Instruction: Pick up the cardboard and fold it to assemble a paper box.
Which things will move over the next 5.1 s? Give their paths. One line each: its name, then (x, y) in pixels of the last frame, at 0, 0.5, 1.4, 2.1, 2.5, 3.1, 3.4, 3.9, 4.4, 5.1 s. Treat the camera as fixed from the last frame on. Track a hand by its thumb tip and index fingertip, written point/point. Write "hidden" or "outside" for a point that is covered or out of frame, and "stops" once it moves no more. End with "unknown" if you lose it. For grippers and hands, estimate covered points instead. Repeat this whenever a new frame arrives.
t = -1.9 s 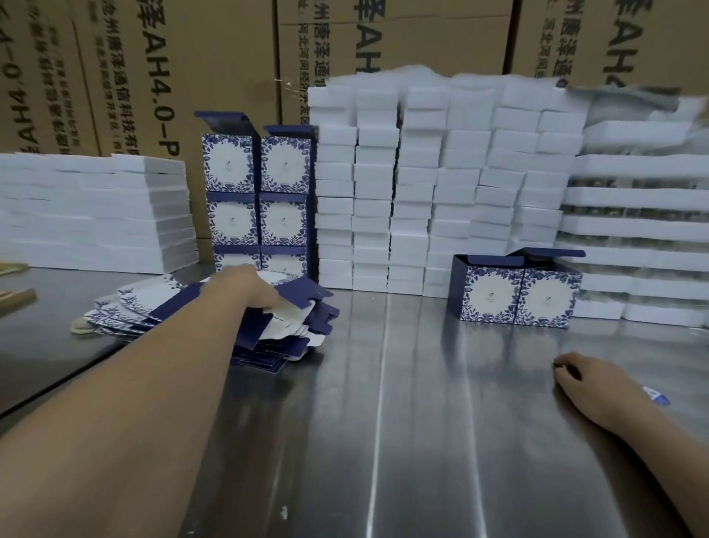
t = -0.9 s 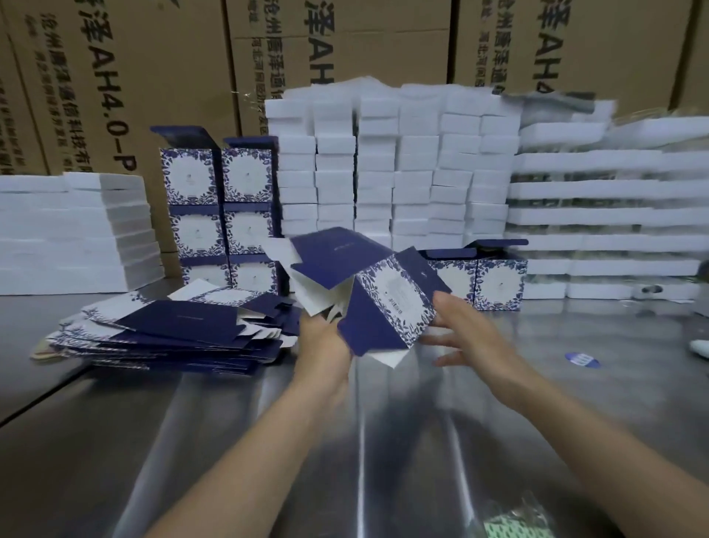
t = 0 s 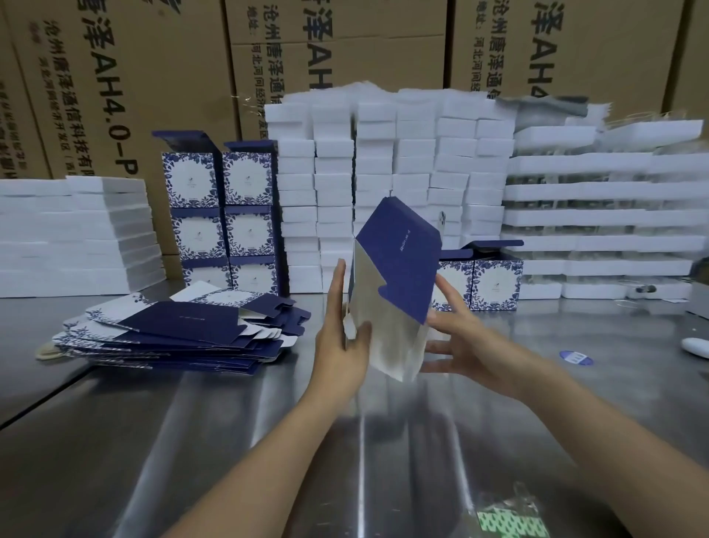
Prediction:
navy and white floral cardboard box: (395, 286) (430, 287) (396, 314) (399, 332) (406, 319) (390, 317) (402, 297) (403, 305) (395, 320) (390, 340)
left hand: (366, 323)/(348, 266) (390, 320)/(374, 281) (361, 304)/(360, 308) (364, 318)/(360, 304) (368, 311)/(379, 309) (350, 307)/(361, 311) (340, 296)/(352, 302) (334, 295)/(353, 301) (334, 295)/(353, 305) (322, 294)/(335, 304)
right hand: (415, 321)/(425, 272) (488, 271)/(448, 270) (468, 284)/(431, 297) (427, 330)/(425, 320) (446, 303)/(432, 309) (451, 298)/(435, 313) (467, 289)/(453, 298) (464, 286)/(446, 293) (453, 291)/(432, 306) (445, 297)/(446, 322)

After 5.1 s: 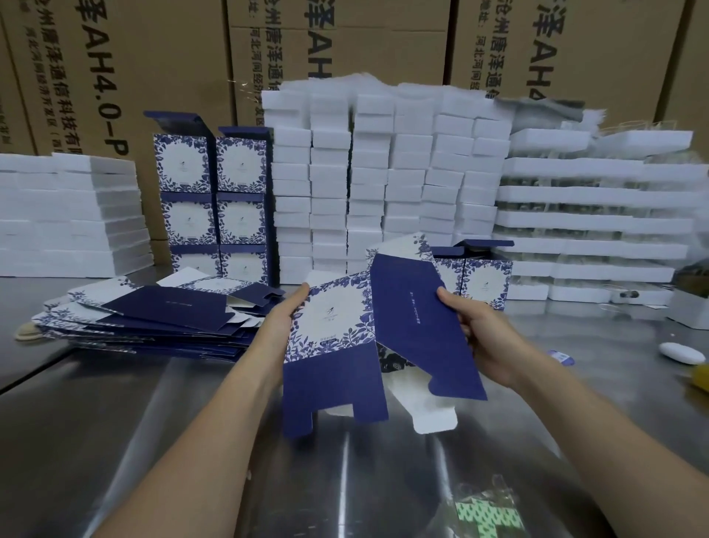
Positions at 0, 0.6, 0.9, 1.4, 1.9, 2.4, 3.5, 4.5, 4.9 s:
navy and white floral cardboard box: (378, 333) (386, 350) (378, 346) (383, 334) (373, 327) (373, 313) (385, 323) (372, 312) (365, 294)
left hand: (313, 284)/(325, 294) (329, 313)/(342, 326) (318, 302)/(333, 317) (330, 296)/(340, 307) (303, 275)/(311, 290) (315, 283)/(330, 294) (328, 294)/(341, 304) (310, 284)/(323, 298) (333, 275)/(339, 277)
right hand: (434, 292)/(434, 316) (435, 304)/(449, 331) (437, 309)/(452, 338) (435, 288)/(432, 308) (432, 297)/(415, 307) (434, 291)/(415, 300) (448, 291)/(429, 302) (439, 290)/(444, 285) (411, 308)/(402, 312)

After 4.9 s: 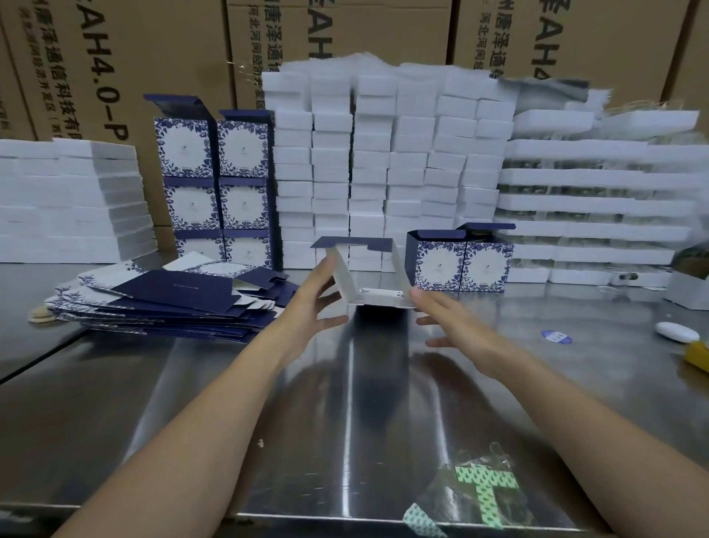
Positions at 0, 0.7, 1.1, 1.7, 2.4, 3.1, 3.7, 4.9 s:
navy and white floral cardboard box: (369, 275) (389, 283) (388, 291) (410, 307) (402, 244) (413, 229) (396, 235) (394, 238)
left hand: (338, 257)/(342, 259) (325, 291)/(353, 242) (331, 296)/(358, 269) (358, 308)/(396, 278) (351, 295)/(335, 232) (400, 290)/(392, 317) (388, 289)/(385, 312) (367, 288)/(363, 307)
right hand: (414, 288)/(405, 293) (453, 294)/(432, 246) (441, 300)/(420, 278) (430, 283)/(435, 276) (421, 278)/(434, 296) (403, 281)/(401, 304) (405, 287)/(408, 306) (412, 287)/(412, 306)

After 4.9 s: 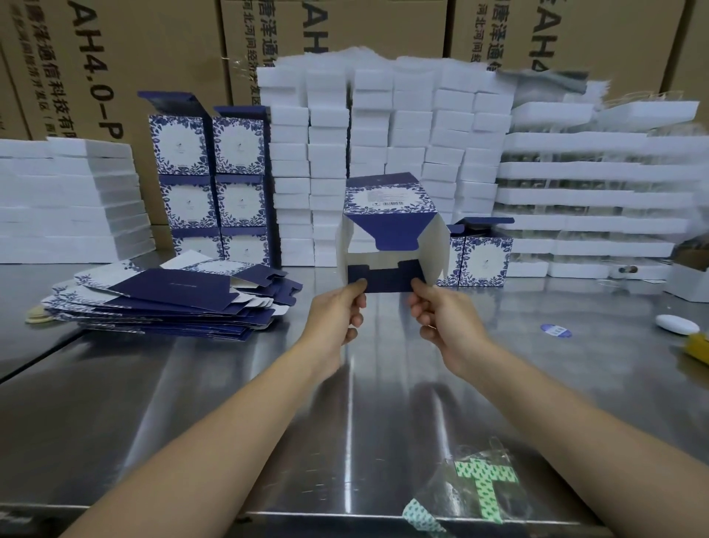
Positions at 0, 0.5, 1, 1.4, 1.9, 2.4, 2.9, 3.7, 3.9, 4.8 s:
navy and white floral cardboard box: (391, 233) (378, 233) (404, 221) (379, 244) (394, 245) (414, 238) (417, 234) (406, 232) (402, 235) (390, 242)
left hand: (365, 284)/(361, 303) (362, 280)/(349, 301) (371, 285)/(359, 301) (350, 279)/(338, 313) (356, 286)/(341, 306) (394, 303)/(399, 321) (380, 298)/(387, 310) (386, 299)/(383, 314) (382, 297)/(380, 312) (388, 295)/(390, 307)
right hand: (410, 283)/(410, 301) (404, 281)/(403, 298) (397, 291)/(396, 306) (418, 262)/(426, 296) (417, 273)/(426, 299) (421, 273)/(419, 302) (394, 295)/(391, 311) (399, 295)/(404, 312) (408, 293)/(409, 307) (428, 286)/(428, 298)

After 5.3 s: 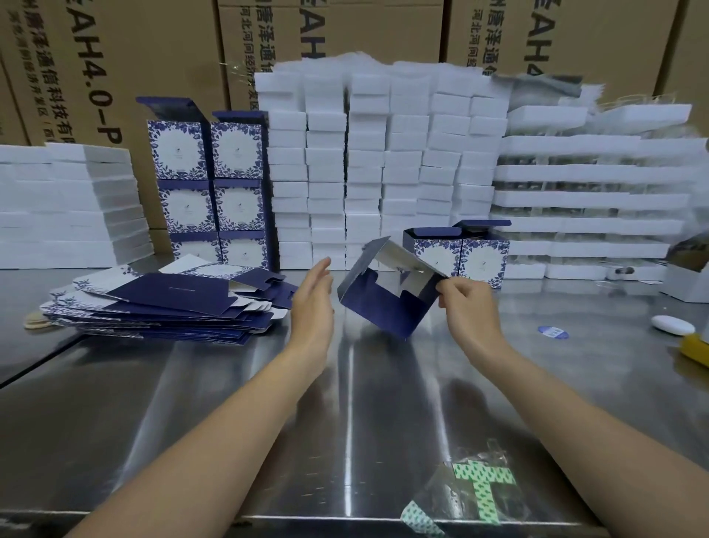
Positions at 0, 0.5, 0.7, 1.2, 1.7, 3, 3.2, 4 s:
navy and white floral cardboard box: (391, 286) (390, 303) (392, 303) (362, 283) (344, 241) (380, 237) stops
left hand: (325, 278)/(329, 257) (356, 271)/(363, 271) (372, 281)/(364, 277) (326, 279)/(327, 302) (340, 279)/(334, 286) (370, 284)/(363, 291) (366, 281)/(354, 291) (375, 282)/(376, 289)
right hand: (442, 288)/(447, 310) (420, 271)/(452, 311) (430, 263)/(455, 305) (406, 286)/(412, 290) (378, 308)/(374, 320) (408, 290)/(402, 305) (401, 288)/(395, 304) (409, 291)/(403, 307)

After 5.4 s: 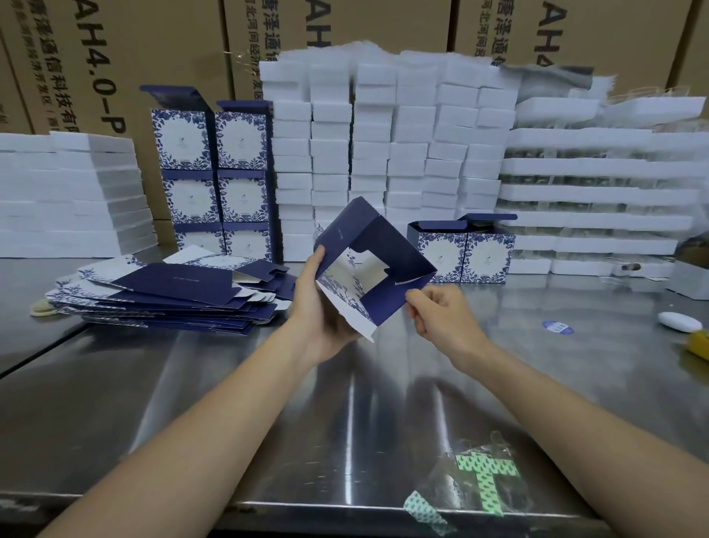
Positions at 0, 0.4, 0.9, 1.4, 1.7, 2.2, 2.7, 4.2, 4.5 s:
navy and white floral cardboard box: (371, 266) (371, 260) (369, 263) (374, 257) (375, 255) (371, 257) (370, 257) (371, 289) (382, 280)
left hand: (330, 247)/(367, 262) (330, 243)/(368, 255) (328, 244)/(366, 255) (329, 240)/(369, 251) (335, 239)/(375, 252) (330, 240)/(369, 253) (329, 240)/(368, 252) (360, 266)/(345, 271) (342, 284)/(343, 252)
right hand: (406, 298)/(410, 319) (406, 291)/(409, 317) (395, 296)/(399, 325) (397, 292)/(400, 324) (395, 296)/(398, 328) (387, 299)/(395, 336) (385, 300)/(391, 332) (392, 304)/(392, 260) (429, 301)/(411, 247)

